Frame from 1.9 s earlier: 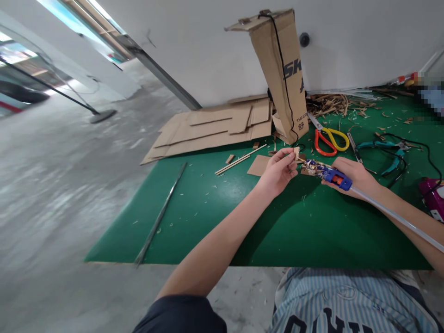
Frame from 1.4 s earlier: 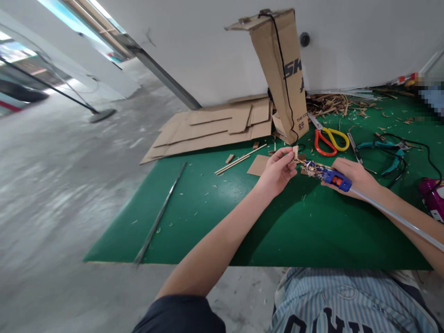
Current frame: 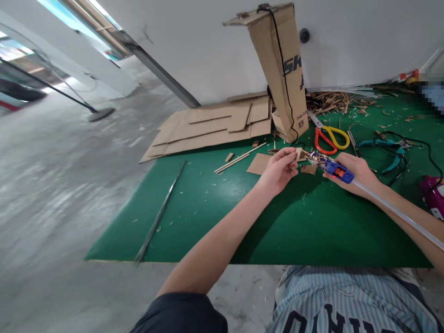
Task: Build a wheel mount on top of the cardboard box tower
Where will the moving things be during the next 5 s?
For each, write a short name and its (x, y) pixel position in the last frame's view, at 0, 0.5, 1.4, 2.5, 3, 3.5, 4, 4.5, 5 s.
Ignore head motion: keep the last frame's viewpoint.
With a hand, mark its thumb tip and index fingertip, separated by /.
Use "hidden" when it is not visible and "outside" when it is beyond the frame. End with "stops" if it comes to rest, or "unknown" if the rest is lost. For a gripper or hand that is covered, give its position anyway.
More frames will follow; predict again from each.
blue hot glue gun: (335, 169) (344, 159) (339, 150) (338, 153) (344, 146) (339, 148) stops
small cardboard piece: (300, 154) (301, 156) hidden hidden (300, 159) (304, 162) (308, 165) stops
left hand: (298, 154)/(294, 153) (302, 156)/(298, 155) (311, 167)/(317, 168) (308, 165)/(314, 167) (297, 172)/(306, 154) (302, 173)/(307, 156) (306, 173)/(314, 158) stops
right hand: (324, 175)/(335, 172) (332, 164)/(335, 156) (339, 157)/(342, 151) (338, 157)/(339, 151) (350, 155)/(352, 138) (341, 158)/(344, 139) (323, 169)/(319, 168) (324, 168)/(324, 172) (323, 169)/(323, 173)

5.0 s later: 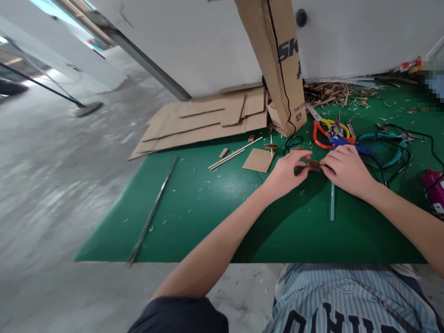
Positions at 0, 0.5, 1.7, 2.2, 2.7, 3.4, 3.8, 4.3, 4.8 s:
small cardboard piece: (306, 160) (306, 159) (296, 164) (298, 152) (306, 145) (300, 145) stops
small cardboard piece: (314, 166) (314, 167) (314, 166) (299, 154) stops
left hand: (304, 170)/(313, 156) (305, 168)/(311, 155) (307, 167)/(306, 157) (304, 161)/(303, 164) (297, 151)/(296, 155) (293, 149)/(293, 153) stops
right hand: (322, 164)/(322, 168) (321, 164)/(320, 168) (321, 165)/(320, 168) (335, 157)/(327, 148) (355, 152)/(348, 135) (327, 158)/(335, 163) (325, 160)/(331, 163) (324, 160)/(330, 162) (327, 158)/(330, 159)

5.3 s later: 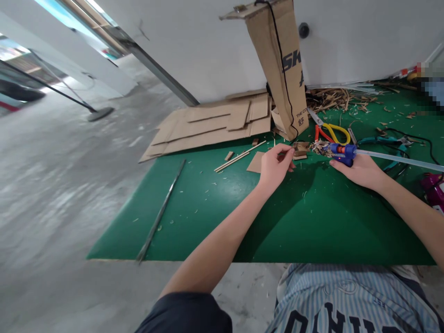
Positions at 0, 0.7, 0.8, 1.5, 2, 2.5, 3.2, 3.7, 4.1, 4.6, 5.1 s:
small cardboard piece: (301, 147) (303, 149) (303, 149) (305, 149) (312, 159) (314, 160) (313, 159) (309, 154) (300, 149) stops
left hand: (293, 151)/(294, 155) (296, 153)/(295, 157) (296, 154)/(296, 157) (296, 154)/(296, 160) (308, 162)/(305, 169) (312, 162)/(306, 170) (313, 163)/(308, 156) (307, 160)/(301, 150) (299, 154)/(292, 146) stops
right hand: (329, 161)/(329, 156) (328, 163)/(330, 165) (327, 164)/(331, 166) (328, 162)/(333, 166) (326, 162)/(330, 158) (324, 161)/(327, 154) (324, 161)/(325, 152) unknown

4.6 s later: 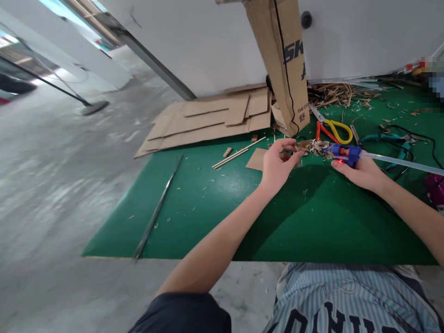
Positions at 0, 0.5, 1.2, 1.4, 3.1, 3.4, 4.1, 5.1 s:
blue hot glue gun: (343, 153) (342, 153) (342, 151) (342, 151) hidden (352, 142) (344, 159) (328, 168)
left hand: (302, 153)/(295, 144) (302, 153)/(295, 144) (299, 150)/(293, 142) (298, 149)/(292, 141) (294, 158)/(292, 148) (297, 157)/(295, 153) (297, 147)/(293, 137) (300, 149)/(294, 142)

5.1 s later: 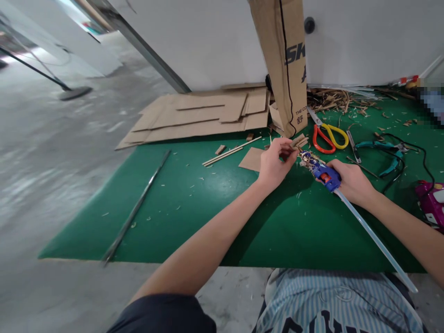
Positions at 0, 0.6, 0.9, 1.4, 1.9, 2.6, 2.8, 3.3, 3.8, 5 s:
blue hot glue gun: (323, 173) (325, 173) (326, 172) (327, 171) (328, 169) (331, 167) (332, 166) (335, 160) (348, 159) (348, 162)
right hand: (321, 180)/(325, 172) (322, 180)/(325, 172) (322, 180)/(326, 172) (325, 177)/(327, 171) (324, 174)/(328, 170) (323, 172)/(329, 168) (321, 171)/(329, 168) (324, 167)/(330, 156) (330, 164)/(335, 165) (328, 168)/(337, 173)

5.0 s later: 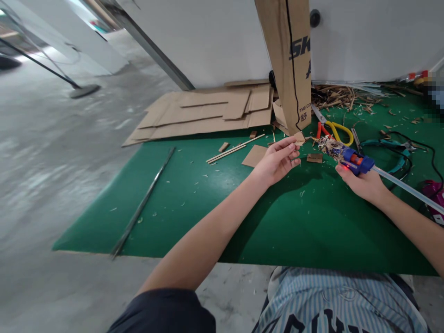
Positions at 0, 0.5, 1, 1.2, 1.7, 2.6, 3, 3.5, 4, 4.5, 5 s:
right hand: (332, 166)/(341, 171) (331, 167)/(341, 175) (329, 170)/(340, 176) (328, 170)/(338, 176) (328, 174)/(333, 177) (329, 170)/(339, 176) stops

